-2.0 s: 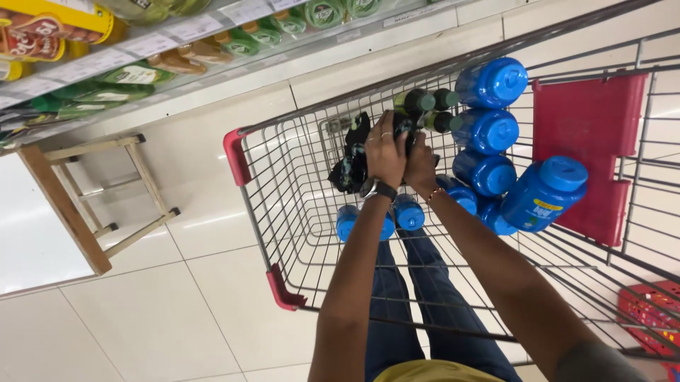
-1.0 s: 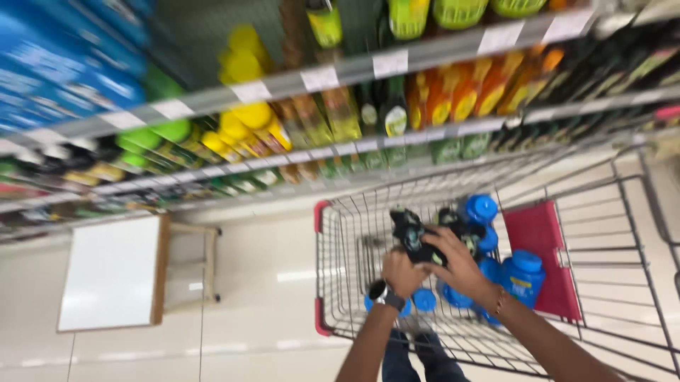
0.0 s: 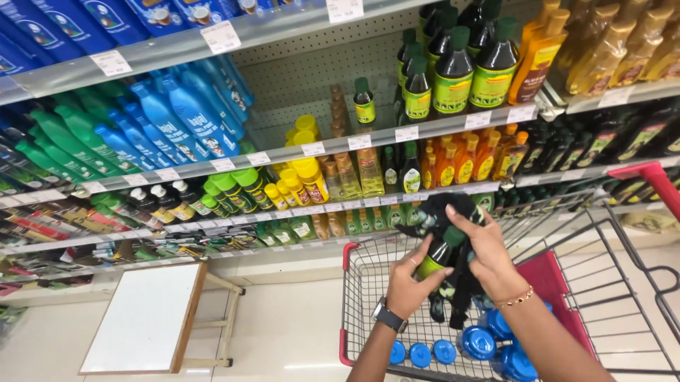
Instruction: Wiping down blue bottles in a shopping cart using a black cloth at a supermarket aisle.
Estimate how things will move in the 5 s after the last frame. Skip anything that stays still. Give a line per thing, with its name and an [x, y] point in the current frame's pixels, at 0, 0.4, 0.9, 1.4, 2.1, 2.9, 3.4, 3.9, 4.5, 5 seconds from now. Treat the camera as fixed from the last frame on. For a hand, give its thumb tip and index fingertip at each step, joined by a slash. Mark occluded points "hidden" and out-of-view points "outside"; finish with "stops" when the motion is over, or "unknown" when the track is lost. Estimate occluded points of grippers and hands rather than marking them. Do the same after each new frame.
black patterned cloth: [452, 233] [442, 223] [448, 240] [442, 282] [445, 273] [428, 275] stops
medium dark bottle with green cap and label: [438, 256] [428, 252] [418, 235] [435, 226] [419, 223] [411, 190] [385, 100] [381, 88] [379, 86] [370, 84]
left hand: [449, 272]/[429, 235] [439, 257]/[417, 228] [427, 237]/[407, 212] [455, 248]/[418, 205] [435, 244]/[406, 216] [417, 212]/[398, 179] [393, 119]/[374, 94] [384, 113]/[374, 87] [385, 114]/[370, 88] [378, 84]/[366, 65]
right hand: [450, 213]/[454, 206] [441, 239]/[445, 228] [443, 228]/[447, 217] [455, 232]/[451, 226] [445, 264]/[449, 244] [413, 223]/[430, 190] [394, 127]/[407, 98] [391, 120]/[400, 93] [392, 121]/[399, 96] [393, 93]/[393, 70]

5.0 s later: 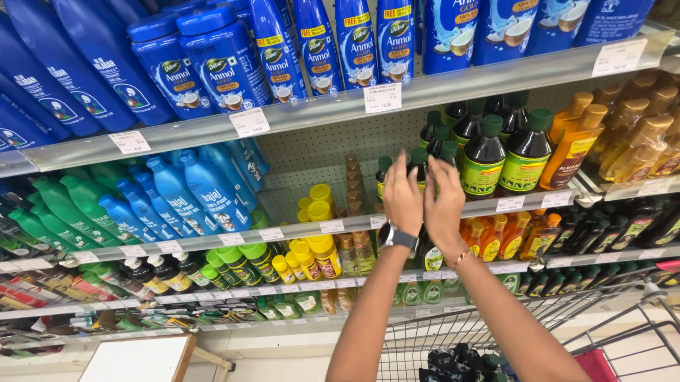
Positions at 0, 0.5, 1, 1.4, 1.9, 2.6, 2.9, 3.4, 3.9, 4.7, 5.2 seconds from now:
black patterned cloth: [459, 366] [459, 366] [459, 366] [459, 366] [459, 366] [459, 366] [459, 366] [459, 366] [448, 358] outside [506, 353]
medium dark bottle with green cap and label: [431, 123] [422, 129] [413, 136] [408, 140] [414, 150] stops
left hand: [414, 169]/[402, 150] [412, 136]/[411, 125] [408, 142]/[406, 133] [408, 146]/[407, 141] [409, 178]/[402, 156] [380, 193]/[370, 168] [382, 201]/[370, 175] [423, 337]/[421, 319] outside/[434, 374] [477, 363]/[479, 349] outside/[488, 380]
right hand: [431, 179]/[432, 157] [428, 111]/[429, 99] [413, 130]/[410, 121] [414, 138]/[412, 136] [416, 179]/[414, 153] [392, 214]/[386, 193] [397, 220]/[390, 201] [430, 345]/[425, 330] [445, 378]/[447, 361] outside [494, 372]/[505, 355]

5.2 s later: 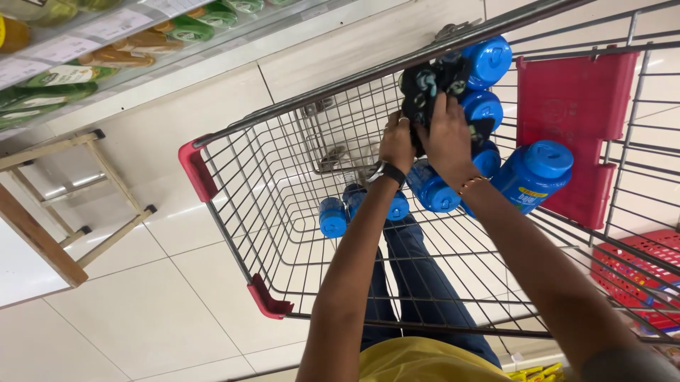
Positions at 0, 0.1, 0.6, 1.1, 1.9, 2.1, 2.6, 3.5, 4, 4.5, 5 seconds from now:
black patterned cloth: [438, 90] [429, 94] [420, 171] [435, 313] [394, 380] outside outside stops
small dark bottle with green cap and label: [398, 134] [395, 140] [382, 175] [362, 267] [288, 248] [287, 232] [311, 275] hidden hidden hidden hidden
left hand: [408, 137]/[408, 122] [404, 144]/[409, 124] [392, 192]/[385, 152] [376, 281]/[368, 240] [331, 292]/[283, 214] [334, 276]/[286, 216] [340, 325]/[268, 239] unknown
right hand: [417, 125]/[436, 97] [418, 126]/[436, 97] [420, 177]/[433, 135] [402, 220]/[409, 187] [366, 267]/[371, 219] [383, 267]/[371, 221] [349, 305]/[355, 229] unknown

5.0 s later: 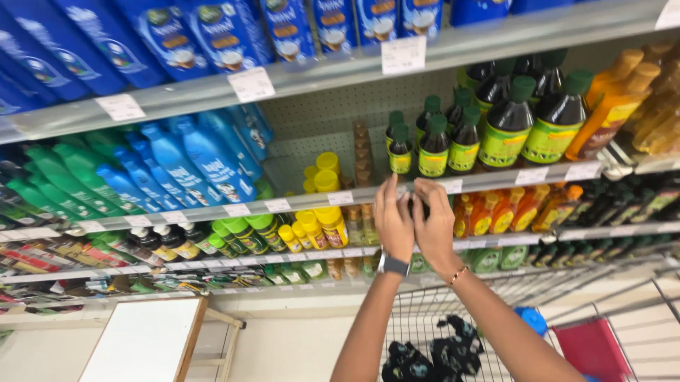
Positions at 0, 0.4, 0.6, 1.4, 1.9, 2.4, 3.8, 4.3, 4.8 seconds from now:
black patterned cloth: [441, 355] [441, 355] [441, 355] [432, 324] [444, 316] [466, 346] [448, 353] stops
small dark bottle with green cap and label: [486, 329] [486, 329] [486, 329] [486, 329] hidden hidden [435, 279] [413, 177] [402, 165]
left hand: [404, 195]/[394, 174] [433, 305]/[432, 290] [440, 336]/[437, 318] [460, 338]/[457, 327] [466, 341]/[466, 327] [452, 365]/[447, 339] [455, 296]/[431, 268] [423, 190]/[401, 165] [407, 173]/[391, 152]
right hand: [416, 198]/[419, 184] [438, 304]/[438, 298] [444, 332]/[445, 325] [471, 354]/[472, 346] [480, 328]/[473, 305] [483, 349]/[464, 329] [442, 308]/[445, 268] [417, 202]/[431, 171] [418, 199]/[418, 165]

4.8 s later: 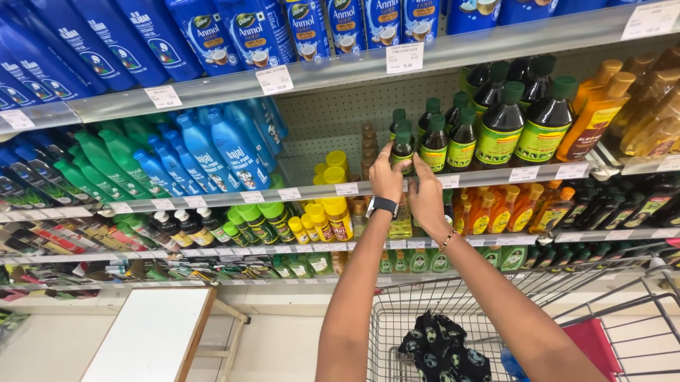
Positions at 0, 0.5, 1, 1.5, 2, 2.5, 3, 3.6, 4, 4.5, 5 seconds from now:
small dark bottle with green cap and label: [404, 127] [404, 127] [401, 121] [397, 120] [395, 122] stops
small dark bottle with green cap and label: [402, 153] [397, 149] [398, 148] [399, 147] [397, 150] [398, 152] [396, 148] [390, 143] stops
left hand: [407, 161]/[393, 141] [395, 161]/[388, 136] [379, 129]/[391, 132] [369, 121]/[380, 127] [366, 109]/[394, 112] [361, 111]/[371, 111] [374, 127]/[393, 130] [421, 147]/[404, 127] [441, 128]/[424, 108] [436, 126]/[425, 109] [431, 99]/[426, 93]
right hand: [415, 183]/[416, 153] [404, 174]/[414, 138] [400, 170]/[417, 132] [390, 156]/[411, 123] [388, 161]/[408, 119] [394, 164]/[413, 127] [396, 165]/[409, 129] [428, 165]/[429, 150] [458, 137]/[467, 119] [454, 124]/[460, 105] [448, 96]/[447, 91]

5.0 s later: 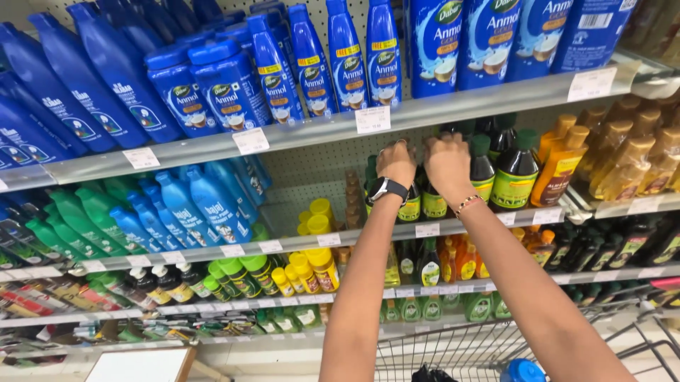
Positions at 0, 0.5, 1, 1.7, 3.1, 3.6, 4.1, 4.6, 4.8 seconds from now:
left hand: [412, 149]/[407, 143] [412, 155]/[407, 150] [420, 171]/[401, 151] [420, 190]/[395, 171] [500, 154]/[464, 129] [487, 114]/[462, 106] [466, 100]/[455, 110] [468, 101]/[450, 104] [456, 107]/[451, 100]
right hand: [429, 147]/[427, 142] [429, 155]/[424, 151] [426, 170]/[443, 150] [426, 185]/[450, 167] [517, 147]/[554, 119] [525, 108]/[531, 100] [520, 93]/[515, 94] [518, 94]/[516, 104] [519, 91]/[516, 93]

